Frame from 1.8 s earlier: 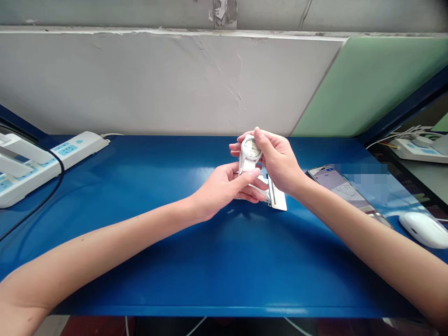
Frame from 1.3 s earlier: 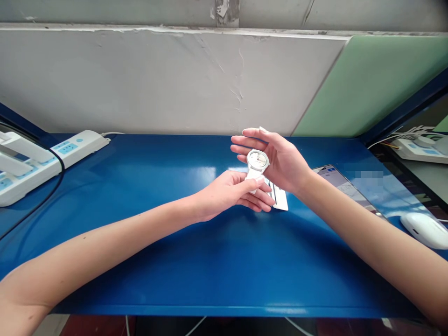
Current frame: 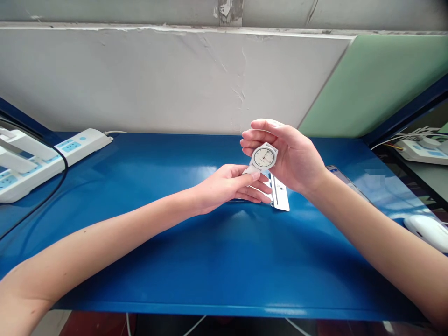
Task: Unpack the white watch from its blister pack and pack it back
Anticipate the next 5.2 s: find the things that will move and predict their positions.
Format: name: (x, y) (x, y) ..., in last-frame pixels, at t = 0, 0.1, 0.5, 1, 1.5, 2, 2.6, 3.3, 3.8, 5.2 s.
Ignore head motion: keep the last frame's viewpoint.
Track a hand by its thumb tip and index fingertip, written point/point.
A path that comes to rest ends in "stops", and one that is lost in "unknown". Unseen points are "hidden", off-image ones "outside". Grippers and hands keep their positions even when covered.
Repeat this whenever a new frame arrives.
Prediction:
white wristwatch: (263, 159) (259, 154) (247, 146) (245, 160) (252, 175) (282, 183) (281, 180) (272, 185) (271, 187) hidden
clear blister pack with white card: (270, 191) (270, 191) (270, 191) (270, 191) (265, 190) (258, 184) (260, 184) stops
left hand: (270, 171)/(269, 182) (267, 166)/(265, 178) (244, 160)/(246, 159) (244, 169)/(247, 147) (256, 198)/(259, 183) (250, 195)/(256, 173) (250, 195)/(256, 174) (251, 198)/(257, 177) (252, 198)/(258, 176) (254, 201)/(260, 176)
right hand: (264, 120)/(255, 127) (265, 122)/(261, 125) (259, 124)/(255, 137) (251, 144)/(253, 152) (257, 166)/(253, 173) (290, 178)/(282, 179) (284, 176)/(280, 176) (279, 188)/(274, 181) (276, 188)/(272, 185) (287, 182)/(278, 177)

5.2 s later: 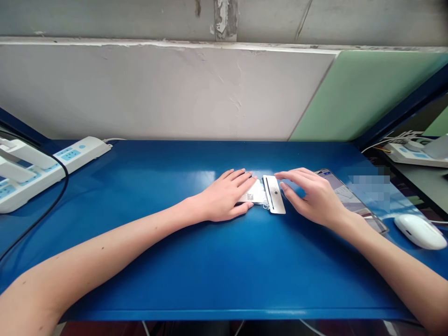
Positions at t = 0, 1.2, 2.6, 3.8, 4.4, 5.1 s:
right hand: (283, 186)/(274, 181) (269, 205)/(260, 193) (269, 205)/(261, 187) (271, 205)/(260, 189) (271, 205)/(260, 190) (268, 210)/(259, 188)

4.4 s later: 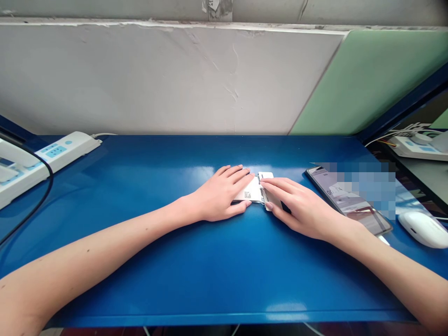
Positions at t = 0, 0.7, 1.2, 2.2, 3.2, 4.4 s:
clear blister pack with white card: (254, 189) (254, 189) (254, 189) (253, 189) (254, 188) (261, 200)
left hand: (249, 204)/(255, 178) (249, 203)/(254, 178) (249, 204)/(254, 178) (249, 203)/(253, 178) (250, 198)/(254, 179) (247, 192)/(242, 197)
right hand: (269, 204)/(258, 187) (266, 210)/(257, 185) (268, 203)/(258, 186) (255, 217)/(254, 184) (272, 192)/(256, 177) (274, 177)/(271, 179)

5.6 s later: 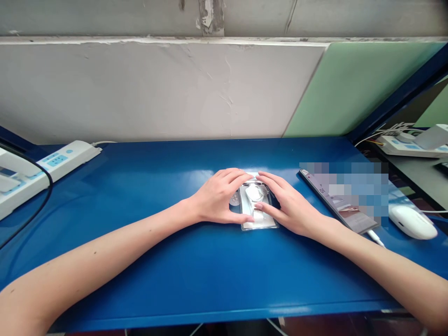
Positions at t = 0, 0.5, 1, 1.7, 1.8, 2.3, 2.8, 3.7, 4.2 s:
white wristwatch: (255, 197) (253, 192) (251, 190) (251, 190) (251, 190) (251, 190) (251, 189) (251, 190) (249, 186)
clear blister pack with white card: (256, 201) (253, 196) (251, 193) (250, 192) (250, 192) (251, 192) (251, 191) (251, 192) (248, 187)
left hand: (253, 220)/(256, 180) (247, 214)/(254, 179) (248, 218)/(252, 179) (250, 222)/(242, 174) (251, 222)/(241, 174) (250, 219)/(243, 173) (251, 219)/(243, 174) (250, 218)/(241, 173) (241, 193)/(243, 172)
right hand: (257, 205)/(255, 178) (257, 217)/(255, 175) (259, 211)/(257, 175) (260, 209)/(257, 172) (260, 211)/(258, 173) (260, 211)/(257, 172) (260, 212)/(258, 173) (260, 211)/(260, 174) (265, 195)/(267, 188)

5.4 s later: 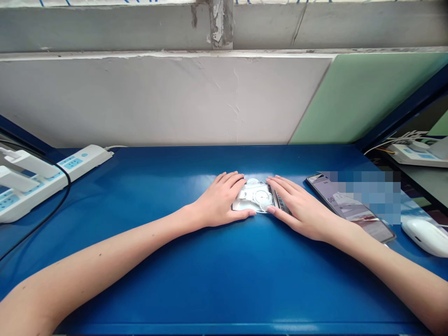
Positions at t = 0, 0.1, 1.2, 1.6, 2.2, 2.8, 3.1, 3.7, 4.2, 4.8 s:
left hand: (256, 216)/(250, 183) (255, 216)/(251, 183) (255, 216)/(250, 183) (255, 216)/(249, 182) (252, 208)/(253, 190) (243, 191)/(246, 191) (249, 198)/(250, 183) (253, 204)/(249, 189) (253, 209)/(250, 187) (253, 212)/(250, 188)
right hand: (268, 209)/(265, 183) (268, 209)/(265, 183) (268, 210)/(266, 181) (268, 210)/(267, 181) (270, 207)/(268, 181) (283, 195)/(279, 186) (278, 190)/(277, 178) (267, 213)/(261, 187) (266, 212)/(265, 183) (266, 212)/(266, 183)

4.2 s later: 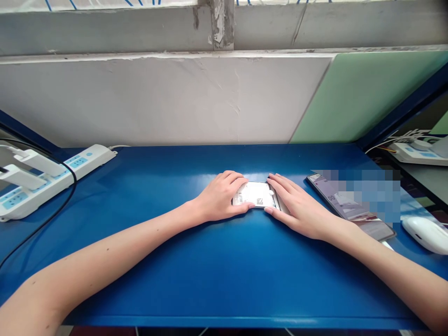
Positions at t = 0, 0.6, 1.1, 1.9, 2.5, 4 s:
right hand: (266, 209)/(265, 181) (266, 210)/(266, 181) (268, 209)/(267, 181) (268, 208)/(267, 181) (267, 208)/(267, 181) (277, 193)/(260, 185)

